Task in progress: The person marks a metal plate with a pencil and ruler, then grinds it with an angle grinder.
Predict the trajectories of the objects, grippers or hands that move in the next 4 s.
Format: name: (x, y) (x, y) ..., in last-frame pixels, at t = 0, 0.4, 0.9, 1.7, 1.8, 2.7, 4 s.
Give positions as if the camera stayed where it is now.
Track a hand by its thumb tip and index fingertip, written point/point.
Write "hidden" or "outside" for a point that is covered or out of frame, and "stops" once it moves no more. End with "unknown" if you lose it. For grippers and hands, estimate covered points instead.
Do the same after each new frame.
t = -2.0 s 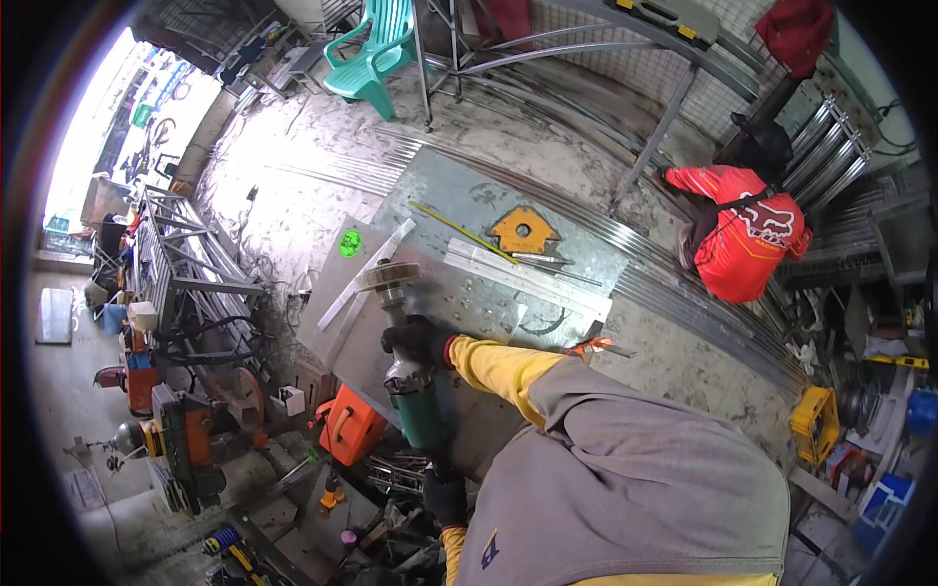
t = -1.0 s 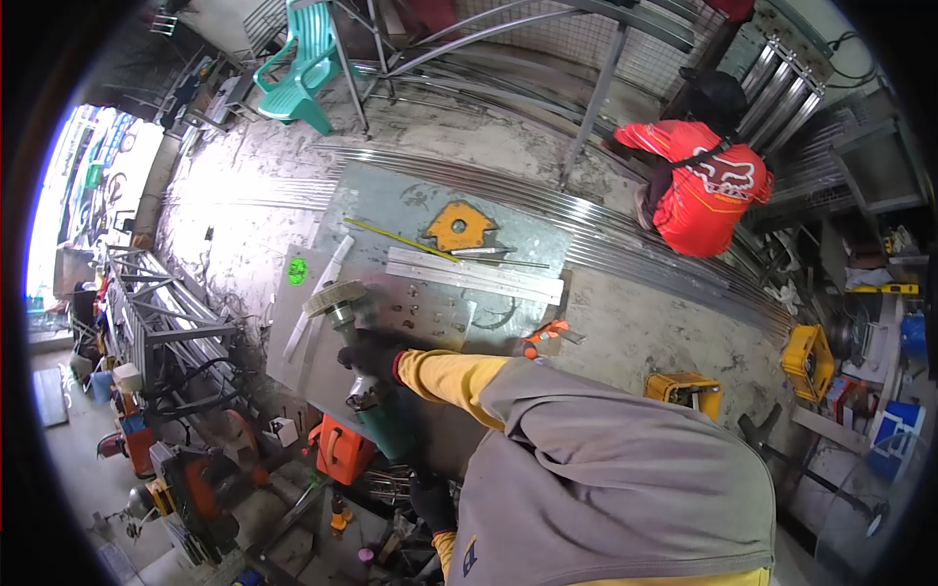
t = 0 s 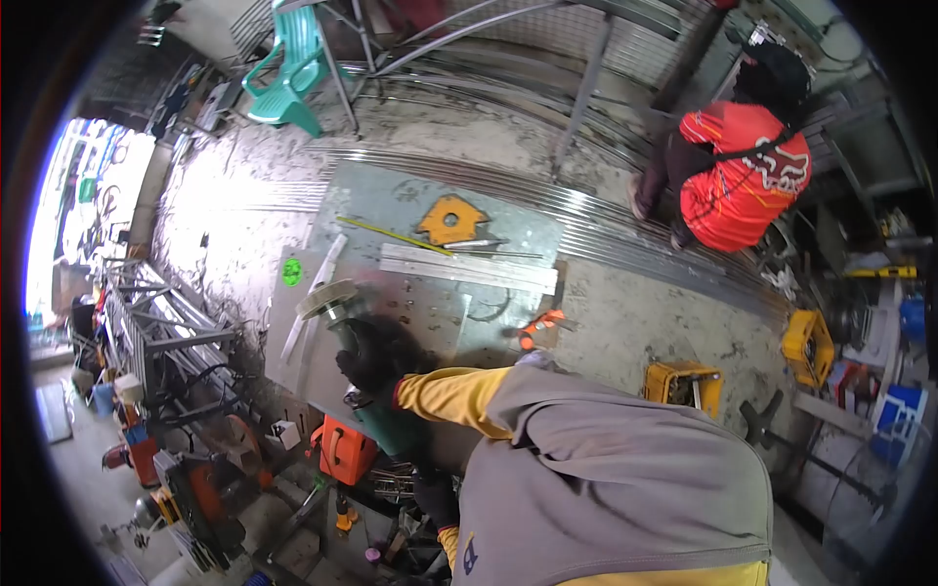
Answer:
green straight grinder with polishing wheel: (372, 409) (361, 370) (369, 394) (376, 402) (373, 404) (379, 410) (379, 413)
left hand: (434, 469)/(424, 471) (423, 463)/(416, 460) (432, 458)/(425, 455) (435, 467)/(431, 468) (432, 466)/(428, 468) (419, 489)/(414, 473) (541, 340)/(526, 329)
right hand: (339, 353)/(349, 325) (335, 438)/(321, 417) (626, 390)/(605, 374) (642, 278)/(650, 259) (634, 282)/(639, 259) (594, 369)/(597, 347) (539, 336)/(533, 321)

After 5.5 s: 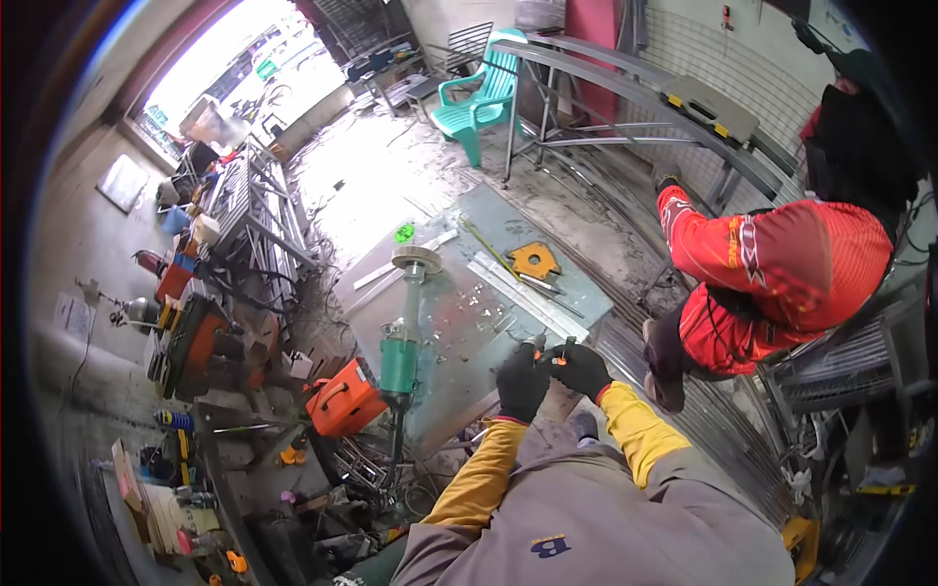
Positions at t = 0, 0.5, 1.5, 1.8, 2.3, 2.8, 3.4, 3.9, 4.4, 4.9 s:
orange and black bar clamp: (554, 357) (552, 355) (555, 356) (556, 355) (557, 355) (555, 354) (551, 357) (550, 374) (569, 394) (569, 402)
left hand: (544, 356)/(537, 342) (547, 356)/(540, 340) (544, 358)/(533, 348) (547, 360)/(535, 350) (543, 362)/(531, 357) (545, 361)/(531, 349) (534, 380)/(524, 355) (530, 377)/(524, 357) (532, 379)/(522, 354) (517, 388)/(501, 363)
right hand: (547, 369)/(552, 359) (546, 370)/(551, 360) (549, 367)/(553, 358) (549, 367)/(552, 355) (552, 367)/(552, 354) (552, 367)/(553, 352) (547, 369)/(550, 355) (548, 387)/(542, 366) (562, 408)/(559, 393) (559, 417)/(561, 407)

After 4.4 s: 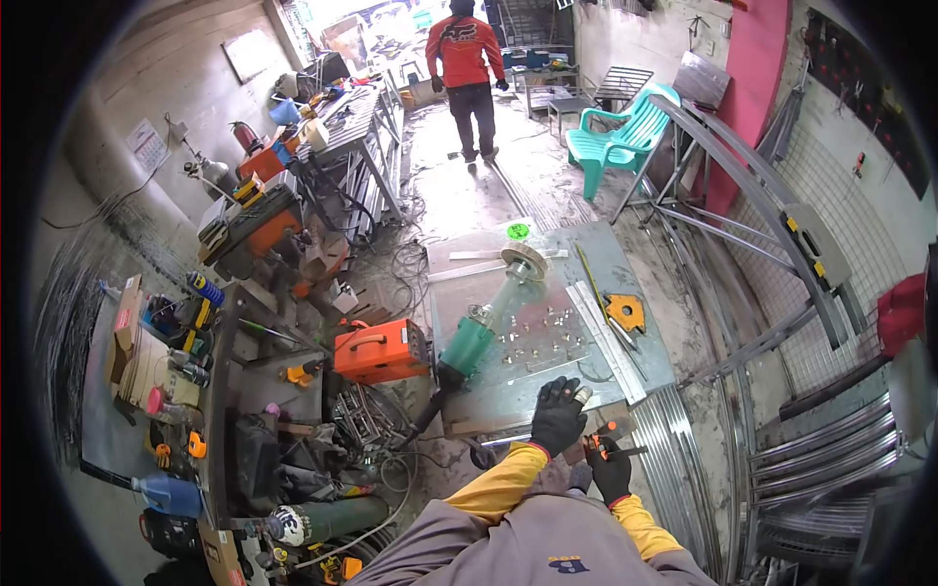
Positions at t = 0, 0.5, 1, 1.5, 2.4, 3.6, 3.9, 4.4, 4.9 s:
orange and black bar clamp: (602, 442) (597, 449) (606, 450) (608, 450) (604, 424) (596, 408) stops
flat steel strip: (507, 422) (507, 422) (507, 422) (476, 386) (527, 409) (506, 417) stops
left hand: (584, 415)/(588, 389) (569, 417)/(568, 389) (557, 416)/(564, 403) (473, 371)/(481, 368) (480, 413)/(502, 418) (561, 422)/(559, 398) (593, 406)/(586, 386) (605, 401)/(590, 388) (582, 419)/(581, 393)
right hand: (594, 452)/(596, 438) (586, 458)/(590, 451) (596, 457)/(598, 451) (599, 460)/(601, 454) (600, 432)/(602, 417) (587, 422)/(585, 404) stops

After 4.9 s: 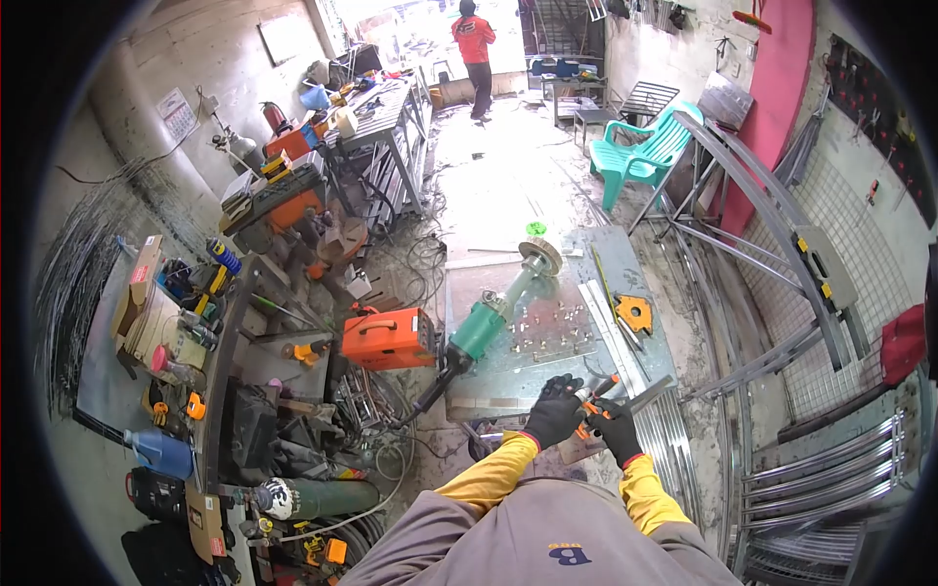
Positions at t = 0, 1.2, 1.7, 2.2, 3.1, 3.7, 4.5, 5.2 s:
orange and black bar clamp: (598, 406) (635, 397) (611, 395) (602, 400) (595, 398) (597, 400) (603, 400) (606, 404)
left hand: (584, 412)/(585, 386) (603, 405)/(609, 401) (586, 391)/(596, 391) (590, 393)/(595, 379) (580, 387)/(585, 380) (586, 395)/(581, 379) (586, 389)/(589, 375) (587, 391)/(591, 379)
right hand: (590, 418)/(591, 401) (647, 401)/(644, 388) (621, 399)/(615, 381) (609, 410)/(606, 394) (600, 409)/(597, 391) (598, 413)/(597, 391) (610, 409)/(606, 394) (616, 410)/(611, 391)

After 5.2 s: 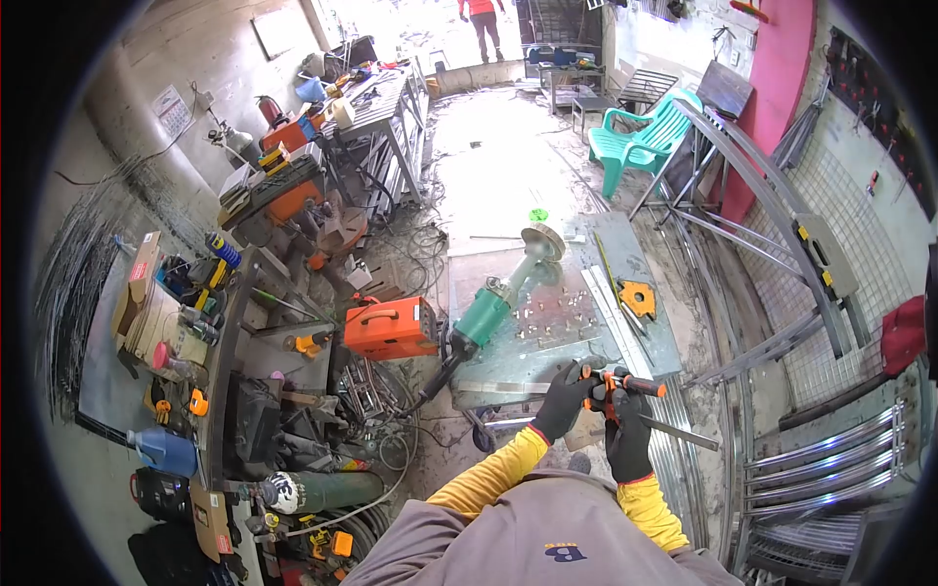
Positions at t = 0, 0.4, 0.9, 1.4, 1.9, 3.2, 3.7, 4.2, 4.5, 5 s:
orange and black bar clamp: (613, 388) (611, 386) (607, 388) (590, 395) (573, 400) (582, 419) (588, 417) stops
left hand: (593, 375)/(597, 364) (591, 365)/(596, 347) (590, 372)/(594, 361) (586, 374)/(591, 357) (563, 362)/(572, 353) (569, 380)/(575, 371) (575, 380)/(578, 373) (579, 377)/(582, 368) stops
right hand: (623, 394)/(618, 375) (624, 392)/(615, 375) (615, 397)/(607, 378) (591, 412)/(595, 376) (592, 403)/(576, 391) (573, 416)/(566, 412) (574, 411)/(569, 407) (579, 408)/(573, 403) stops

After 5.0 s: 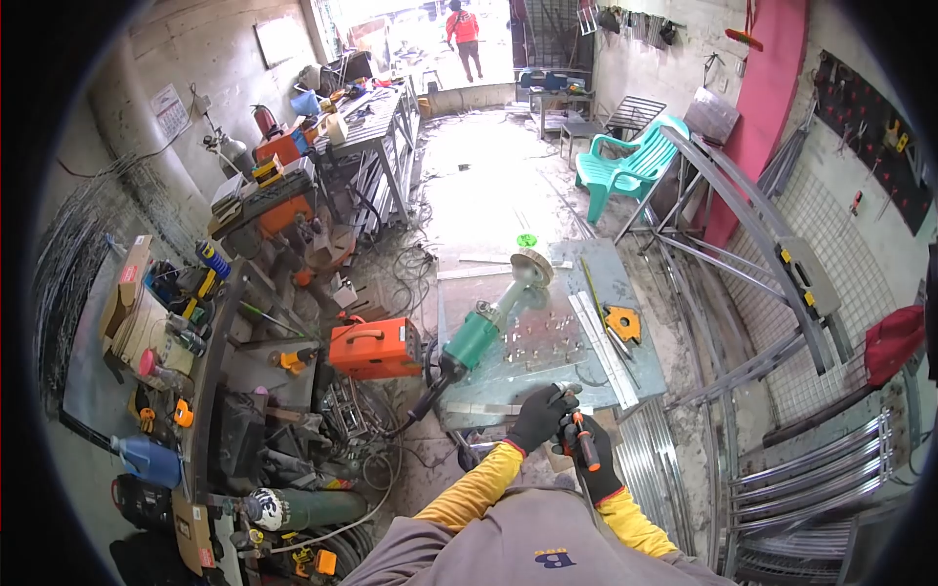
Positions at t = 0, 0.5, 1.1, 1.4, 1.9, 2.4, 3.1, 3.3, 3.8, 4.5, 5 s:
orange and black bar clamp: (580, 435) (586, 436) (582, 433) (582, 439) (577, 409) (599, 424) (584, 417) (584, 417) (580, 414) stops
left hand: (571, 400)/(574, 392) (576, 399)/(580, 391) (569, 393)/(574, 385) (570, 398)/(574, 391) (556, 389)/(557, 390) (563, 426)/(562, 396) (568, 418)/(566, 400) (570, 417)/(568, 400) (571, 414)/(568, 401) (572, 414)/(564, 401) (574, 407)/(585, 415)
right hand: (570, 426)/(564, 424) (577, 424)/(571, 425) (569, 423)/(565, 425) (572, 429)/(569, 431) (592, 431)/(585, 401) (593, 431)/(593, 415) (577, 425)/(575, 413) (578, 425)/(575, 412) (585, 424)/(582, 409) (586, 411)/(584, 411) (582, 416)/(581, 414)

